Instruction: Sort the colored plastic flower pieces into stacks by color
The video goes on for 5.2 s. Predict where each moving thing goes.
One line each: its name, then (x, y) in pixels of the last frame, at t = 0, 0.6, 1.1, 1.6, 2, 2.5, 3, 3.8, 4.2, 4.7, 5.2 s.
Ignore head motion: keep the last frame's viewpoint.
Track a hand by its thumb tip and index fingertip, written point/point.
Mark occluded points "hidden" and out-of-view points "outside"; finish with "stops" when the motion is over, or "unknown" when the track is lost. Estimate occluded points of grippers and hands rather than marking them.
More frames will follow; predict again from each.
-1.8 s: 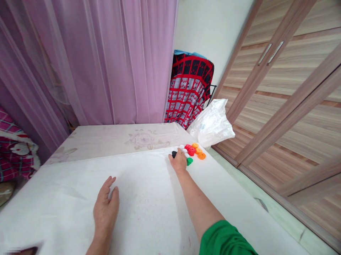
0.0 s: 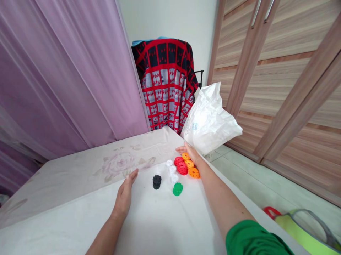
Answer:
pile of colored plastic flower pieces: (180, 170) (166, 184) (119, 230) (121, 241) (116, 251) outside (99, 247) outside outside outside outside
left hand: (128, 174)/(136, 171) (158, 163)/(165, 168) (118, 201)/(127, 197) (114, 220)/(120, 201) (107, 252)/(112, 222) outside outside/(118, 241) outside outside outside/(80, 229) outside
right hand: (185, 140)/(175, 150) (165, 155)/(160, 162) (119, 187)/(117, 194) (179, 171)/(178, 162) (118, 215)/(123, 197) outside/(123, 246) (141, 203)/(140, 189) outside/(122, 227) outside/(103, 210) outside/(81, 241) outside/(134, 235)

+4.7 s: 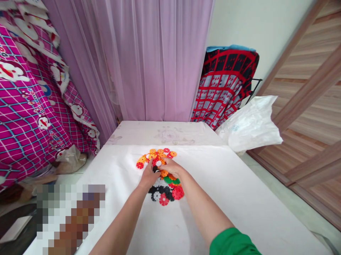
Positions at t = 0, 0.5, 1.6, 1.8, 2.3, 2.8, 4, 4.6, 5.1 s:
pile of colored plastic flower pieces: (161, 176) (160, 176) (159, 170) (158, 172) (160, 183) (168, 176) (165, 177) (164, 180) (169, 170)
left hand: (159, 173)/(153, 158) (147, 202)/(145, 177) (143, 161)/(141, 155) (150, 158)/(148, 153) (149, 216)/(147, 180) (159, 165)/(159, 162) (155, 190)/(152, 170) (170, 205)/(163, 177) (163, 175)/(156, 162)
right hand: (159, 169)/(155, 163) (181, 195)/(181, 172) (169, 151)/(172, 147) (155, 153)/(156, 150) (166, 189)/(163, 173) (166, 164)/(164, 155) (165, 151)/(167, 148) (155, 155)/(151, 157) (182, 180)/(184, 170)

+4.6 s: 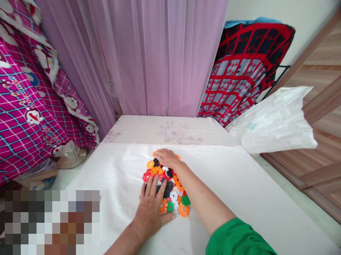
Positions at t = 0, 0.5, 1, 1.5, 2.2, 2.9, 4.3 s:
pile of colored plastic flower pieces: (166, 184) (172, 173) (163, 172) (162, 173) (166, 166) stops
red plastic flower piece: hidden hidden hidden hidden hidden (183, 185) (180, 191)
left hand: (173, 215)/(166, 181) (165, 179)/(158, 163) (160, 190)/(156, 170) (151, 186)/(146, 168) (161, 188)/(155, 171) (166, 210)/(161, 188) (137, 175)/(140, 170)
right hand: (156, 156)/(152, 157) (188, 186)/(190, 174) (161, 162)/(158, 160) (174, 171)/(170, 163) (193, 184)/(192, 175) (188, 204)/(177, 196) (179, 194)/(179, 184)

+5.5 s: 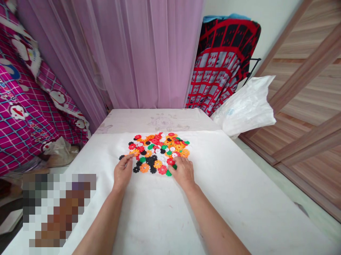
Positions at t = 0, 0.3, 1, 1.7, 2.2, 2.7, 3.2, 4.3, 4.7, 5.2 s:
red plastic flower piece: (171, 161) (184, 161) (186, 164) (185, 167) (185, 167) hidden hidden hidden hidden hidden
red plastic flower piece: (163, 169) (163, 169) (163, 169) (163, 169) (162, 170) (184, 165) stops
green plastic flower piece: (168, 173) (168, 173) (168, 173) (168, 173) (168, 173) (168, 173) (168, 173) (168, 173) (173, 172) (174, 167)
right hand: (172, 164)/(173, 162) (183, 163)/(186, 160) (187, 168)/(186, 162) (179, 169)/(178, 164) (162, 172)/(163, 169) (185, 166)/(187, 163) (183, 169)/(183, 162) (176, 172)/(176, 173) (175, 174)/(173, 169) (175, 168)/(173, 164)

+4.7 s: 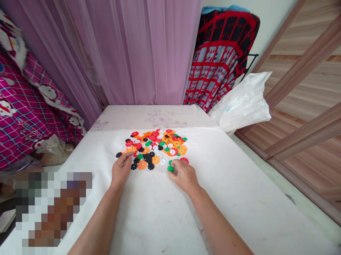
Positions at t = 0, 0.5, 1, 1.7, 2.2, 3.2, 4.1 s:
orange plastic flower piece: hidden hidden hidden (183, 149) (183, 149) (194, 149) hidden
right hand: (172, 170)/(171, 165) (172, 165)/(171, 160) (174, 156)/(175, 154) (192, 153)/(192, 151) (189, 152)/(186, 151) (197, 149)/(194, 150) (182, 150)/(183, 149)

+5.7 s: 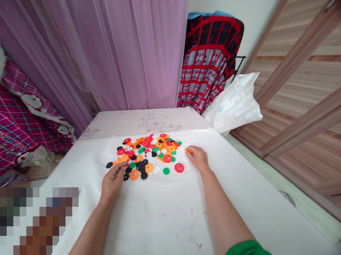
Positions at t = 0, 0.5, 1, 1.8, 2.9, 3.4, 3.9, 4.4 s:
white plastic flower piece: hidden (165, 151) (165, 151) (165, 151) (187, 157) stops
right hand: (188, 152)/(186, 150) (192, 153)/(190, 150) (192, 152)/(190, 152) (165, 153)/(163, 150) (187, 160)/(185, 155) (189, 152)/(187, 149) (185, 148)/(184, 146) (188, 158)/(186, 157)

